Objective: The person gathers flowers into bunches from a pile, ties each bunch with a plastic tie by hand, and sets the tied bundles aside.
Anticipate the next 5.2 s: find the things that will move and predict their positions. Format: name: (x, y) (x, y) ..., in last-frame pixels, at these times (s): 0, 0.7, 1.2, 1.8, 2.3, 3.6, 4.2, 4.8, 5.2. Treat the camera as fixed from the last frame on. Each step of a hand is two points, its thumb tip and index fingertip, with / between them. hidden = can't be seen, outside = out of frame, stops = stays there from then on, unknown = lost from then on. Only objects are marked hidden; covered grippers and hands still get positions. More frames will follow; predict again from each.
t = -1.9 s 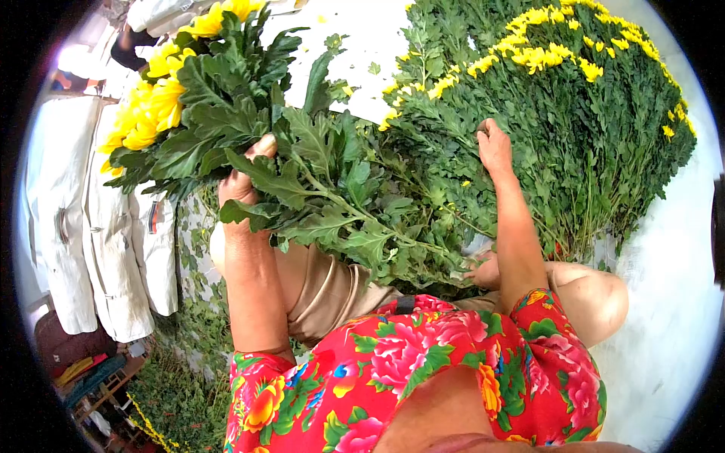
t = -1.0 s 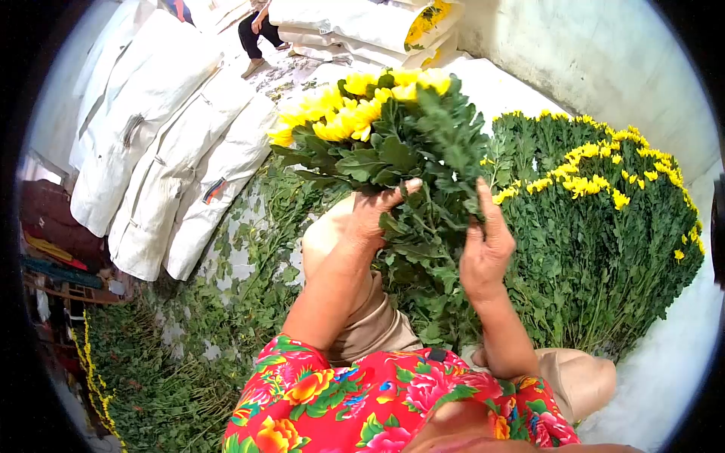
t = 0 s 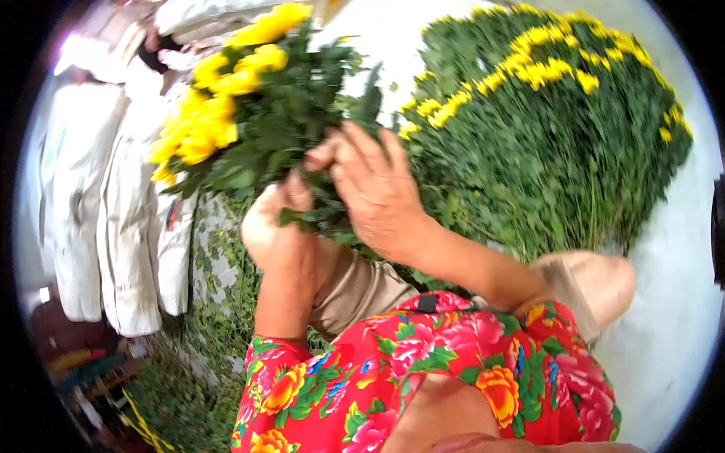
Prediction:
bunch of yellow chrysanthemums: (283, 136) (273, 168) (277, 168) (282, 164) (283, 161) (271, 136) (276, 121) hidden (406, 203)
left hand: (312, 159)/(326, 126) (262, 150)/(276, 142) (266, 158)/(278, 148) (277, 158)/(284, 147) (283, 162)/(287, 150) (262, 135)/(295, 109) (348, 175)/(337, 124) unknown
right hand: (349, 192)/(342, 162) (470, 179)/(471, 168) (478, 192)/(490, 180) (483, 184)/(488, 166) (485, 181)/(494, 159) (363, 167)/(349, 127) (369, 187)/(359, 126) (439, 254)/(520, 37) (489, 231)/(482, 163)

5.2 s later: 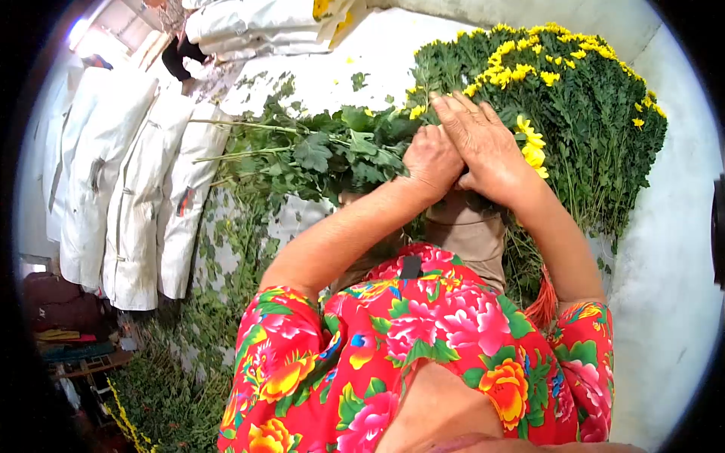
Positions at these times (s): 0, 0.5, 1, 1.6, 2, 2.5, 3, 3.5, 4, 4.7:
bunch of yellow chrysanthemums: (397, 147) (398, 157) (421, 172) (421, 165) (418, 163) (422, 163) (462, 130) (439, 156) (435, 150) (458, 187)
red plastic tie: hidden hidden hidden hidden (542, 313) (556, 328) (567, 233) (468, 238) (450, 214) (388, 174)
left hand: (453, 150)/(449, 133) (402, 154)/(399, 57) (391, 176)/(408, 131) (372, 175)/(378, 153) (367, 176)/(372, 152) (371, 169)/(376, 149) (398, 186)/(401, 158) (414, 206)/(424, 176) (400, 197)/(400, 157) (427, 226)/(413, 194)
right hand: (462, 166)/(437, 96) (466, 175)/(445, 127) (496, 193)/(499, 144) (544, 308)/(549, 312) (542, 310)/(547, 308) (555, 331)/(559, 335) (589, 213)/(582, 214) (465, 211)/(460, 205) (466, 244)/(468, 245) (423, 181)/(431, 182)

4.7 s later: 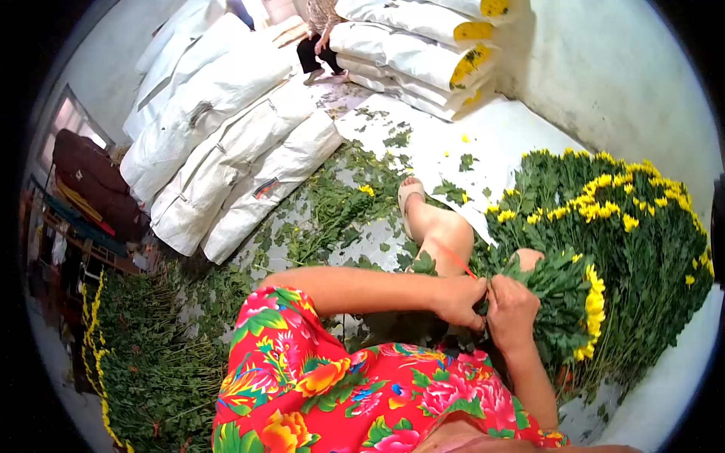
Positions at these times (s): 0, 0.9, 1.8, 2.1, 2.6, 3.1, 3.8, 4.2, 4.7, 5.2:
red plastic tie: (467, 270) (489, 293) (483, 310) (473, 293) (467, 321) (482, 302) (496, 284) (489, 302) (491, 298) (492, 313)
left hand: (476, 325)/(475, 293) (488, 293)/(483, 307) (482, 305)/(477, 301) (480, 307)/(471, 298) (467, 313)/(468, 306) (476, 297)/(478, 291) (503, 270)/(493, 286) (494, 261)/(487, 281) (494, 315)/(490, 308) (488, 313)/(484, 303)
right hand: (492, 288)/(499, 292) (497, 293)/(500, 292) (496, 310)/(497, 300) (487, 325)/(492, 320) (492, 306)/(490, 291) (496, 315)/(497, 311) (504, 323)/(506, 324) (507, 327)/(505, 335) (508, 315)/(512, 301) (503, 333)/(502, 321)

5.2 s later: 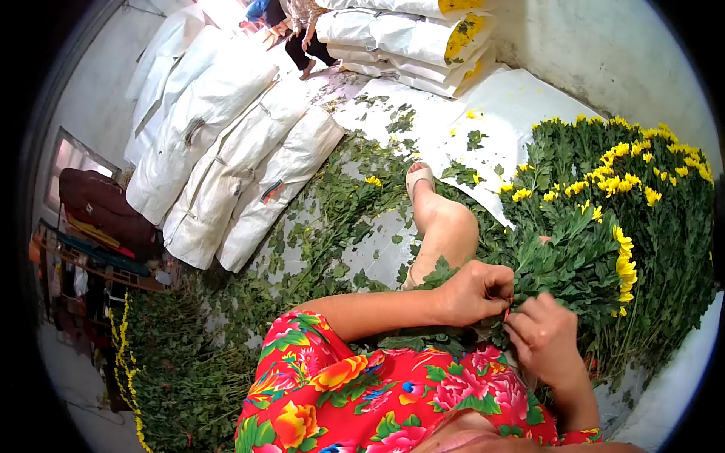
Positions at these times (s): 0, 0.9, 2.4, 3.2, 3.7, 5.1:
bunch of yellow chrysanthemums: (527, 289) (534, 275) hidden outside hidden hidden
bunch of yellow chrysanthemums: hidden hidden hidden hidden (513, 238) (517, 187)
left hand: (504, 307)/(499, 298) (494, 297)/(498, 285) (564, 204)/(565, 193) (527, 241)/(522, 233) (521, 265)/(519, 258) (530, 183)/(533, 194)
right hand: (520, 329)/(518, 318) (522, 275)/(521, 268) unknown

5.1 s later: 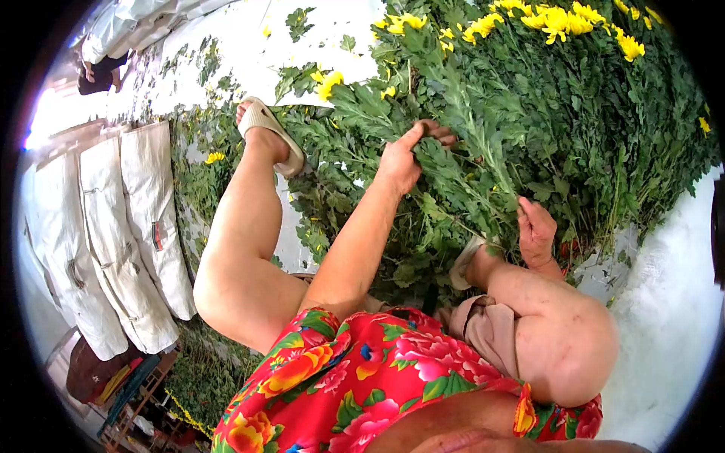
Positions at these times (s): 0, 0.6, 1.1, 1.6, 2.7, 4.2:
bunch of yellow chrysanthemums: (402, 136) (424, 146) (426, 149) (422, 152) (449, 144) (461, 140)
left hand: (420, 124)/(430, 126) (436, 137)/(451, 133) (441, 144)/(456, 143) (439, 150)/(451, 148) (474, 153)/(475, 144) (473, 163)/(487, 160)
right hand: (522, 210)/(523, 198) (531, 162)/(543, 146) (516, 180)/(525, 158) (504, 177)/(509, 159) (503, 187)/(504, 168) (506, 205)/(509, 179)

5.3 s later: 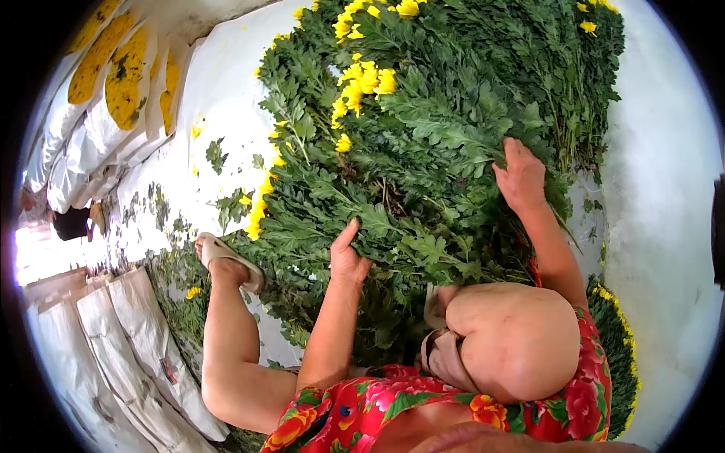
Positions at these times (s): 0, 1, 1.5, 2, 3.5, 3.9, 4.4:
bunch of yellow chrysanthemums: (357, 226) (328, 214) (344, 226) (365, 234) (316, 236) (331, 218) (354, 231)
left hand: (353, 220)/(361, 209) (326, 221)/(358, 193) (351, 209)/(365, 196) (346, 221)/(352, 211) (356, 248)/(358, 211) (343, 221)/(353, 203) (331, 225)/(343, 210)
right hand: (496, 161)/(506, 140) (420, 222)/(401, 191) (409, 256)/(390, 230) (516, 140)/(516, 120) (393, 240)/(356, 212) (395, 257)/(369, 233) (527, 97)/(541, 91)

